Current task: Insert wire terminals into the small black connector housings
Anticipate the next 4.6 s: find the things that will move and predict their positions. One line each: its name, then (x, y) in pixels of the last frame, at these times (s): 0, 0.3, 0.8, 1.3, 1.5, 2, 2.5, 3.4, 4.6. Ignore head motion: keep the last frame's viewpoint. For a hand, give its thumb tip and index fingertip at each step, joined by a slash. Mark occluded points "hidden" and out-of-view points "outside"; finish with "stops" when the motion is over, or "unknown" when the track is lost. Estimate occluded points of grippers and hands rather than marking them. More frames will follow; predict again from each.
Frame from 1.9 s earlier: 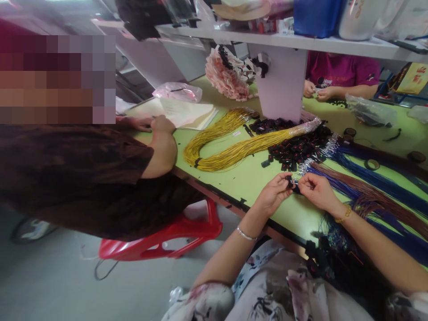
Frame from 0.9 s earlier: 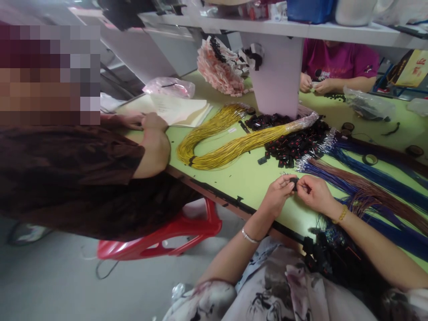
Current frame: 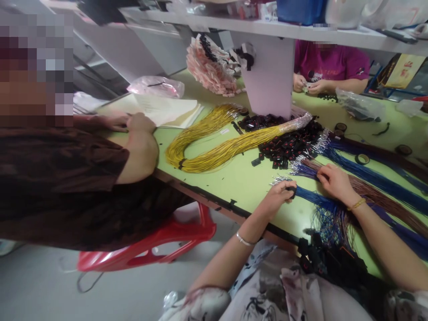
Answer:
small black connector housing: (291, 190) (292, 186) (294, 186) (294, 186) (294, 185) (295, 188) (298, 185) (298, 182) (299, 186)
left hand: (295, 193)/(296, 187) (295, 186)/(295, 180) (293, 185)/(295, 178) (294, 186)/(294, 179) (295, 187)/(295, 180) (297, 187)/(296, 181) (301, 185)/(300, 180) stops
right hand: (319, 176)/(319, 178) (307, 174)/(307, 177) (303, 188)/(305, 192) (303, 188)/(304, 193) (303, 189)/(305, 193) (301, 188)/(303, 193) (317, 171)/(316, 172) (307, 166)/(307, 169) (306, 186)/(305, 189)

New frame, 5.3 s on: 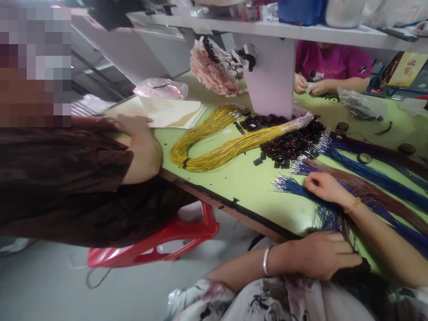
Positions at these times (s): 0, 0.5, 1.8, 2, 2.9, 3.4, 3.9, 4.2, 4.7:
small black connector housing: (258, 161) hidden (270, 174) (281, 180) (286, 182) (290, 184) (295, 185) stops
left hand: (347, 270)/(367, 272) (264, 166)/(268, 161) (270, 173)/(269, 168) (281, 179)/(281, 173) (285, 180)/(286, 176) (292, 184)/(289, 179) (297, 182)/(295, 180) stops
right hand: (308, 184)/(310, 188) (304, 188)/(305, 190) (289, 178)/(289, 181) (293, 182)/(294, 187) (295, 185)/(300, 191) (295, 186)/(299, 194) (319, 173)/(319, 173) (324, 171)/(323, 174) (306, 173)/(306, 176)

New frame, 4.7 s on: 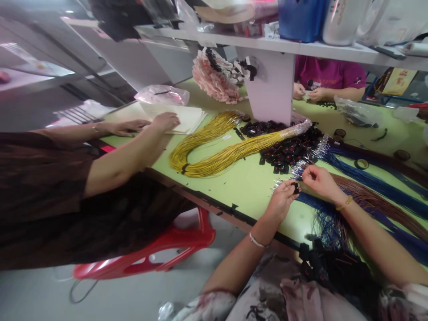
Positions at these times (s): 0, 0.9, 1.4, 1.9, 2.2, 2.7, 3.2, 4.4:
right hand: (305, 179)/(305, 181) (303, 191)/(306, 194) (302, 192)/(303, 195) (305, 188)/(304, 192) (326, 172)/(327, 174) (328, 170)/(329, 173) (308, 167)/(309, 171) (306, 190)/(306, 192)

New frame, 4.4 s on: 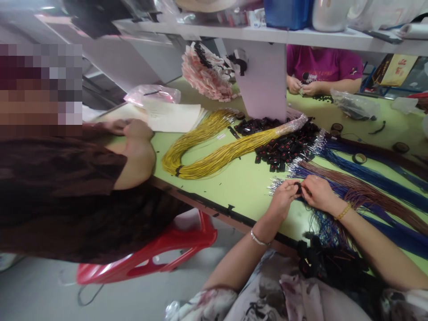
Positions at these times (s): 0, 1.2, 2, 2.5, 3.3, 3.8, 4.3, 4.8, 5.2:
small black connector housing: hidden (276, 167) (262, 179) (263, 181) (282, 188) (286, 188) (292, 186) (292, 183) (294, 184)
left hand: (300, 186)/(298, 182) (274, 175)/(284, 167) (262, 180)/(266, 178) (265, 183)/(266, 176) (283, 189)/(282, 181) (287, 189)/(284, 184) (293, 185)/(292, 180) (294, 183)/(292, 178) (297, 183)/(295, 177)
right hand: (303, 187)/(303, 189) (300, 191)/(300, 194) (300, 187)/(301, 189) (288, 184)/(289, 188) (293, 191)/(295, 195) (292, 192)/(292, 196) (317, 176)/(316, 177) (310, 173)/(311, 174) (317, 170)/(319, 174)

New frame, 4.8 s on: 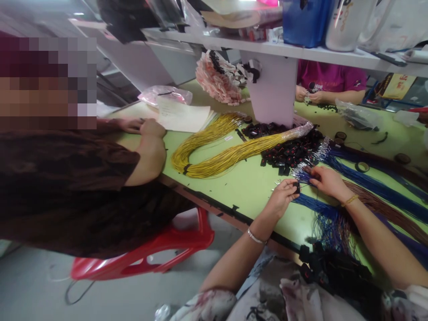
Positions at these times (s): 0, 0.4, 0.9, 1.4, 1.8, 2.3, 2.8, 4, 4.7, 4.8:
small black connector housing: (296, 187) (299, 188) (299, 186) (298, 186) (299, 187) (300, 188) (300, 188) (304, 180) stops
left hand: (298, 188)/(296, 182) (301, 187)/(299, 182) (300, 187)/(298, 181) (298, 186)/(297, 180) (300, 187)/(298, 181) (301, 189)/(299, 183) (302, 189)/(299, 183) (304, 181)/(304, 175) stops
right hand: (313, 179)/(314, 179) (321, 176)/(322, 180) (309, 178)/(309, 180) (306, 190)/(309, 194) (307, 191)/(309, 195) (305, 191)/(306, 195) (323, 172)/(323, 174) (312, 179)/(313, 184) (312, 184)/(313, 187) (312, 184)/(313, 187)

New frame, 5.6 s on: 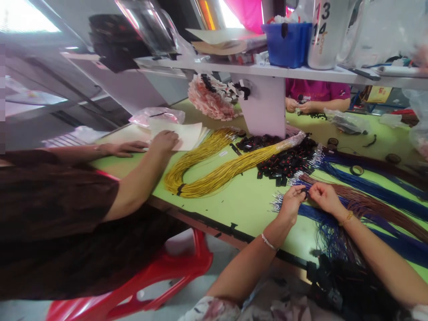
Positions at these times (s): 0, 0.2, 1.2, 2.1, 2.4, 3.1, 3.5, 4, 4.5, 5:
small black connector housing: hidden hidden hidden (265, 183) (266, 188) (285, 198) (286, 199) (290, 203) (295, 198) (296, 196)
left hand: (308, 194)/(305, 188) (306, 193)/(303, 187) (320, 221)/(327, 217) (265, 183)/(264, 178) (265, 188)/(264, 182) (284, 197)/(285, 190) (287, 198)/(286, 192) (291, 199)/(288, 195) (297, 197)/(297, 193) (297, 194)/(297, 190)
right hand: (310, 193)/(312, 198) (309, 193)/(309, 197) (305, 207)/(307, 209) (308, 202)/(310, 206) (295, 198)/(297, 202) (294, 200)/(297, 205) (295, 202)/(298, 206) (295, 204)/(296, 209) (313, 187)/(313, 188) (308, 186)/(308, 189)

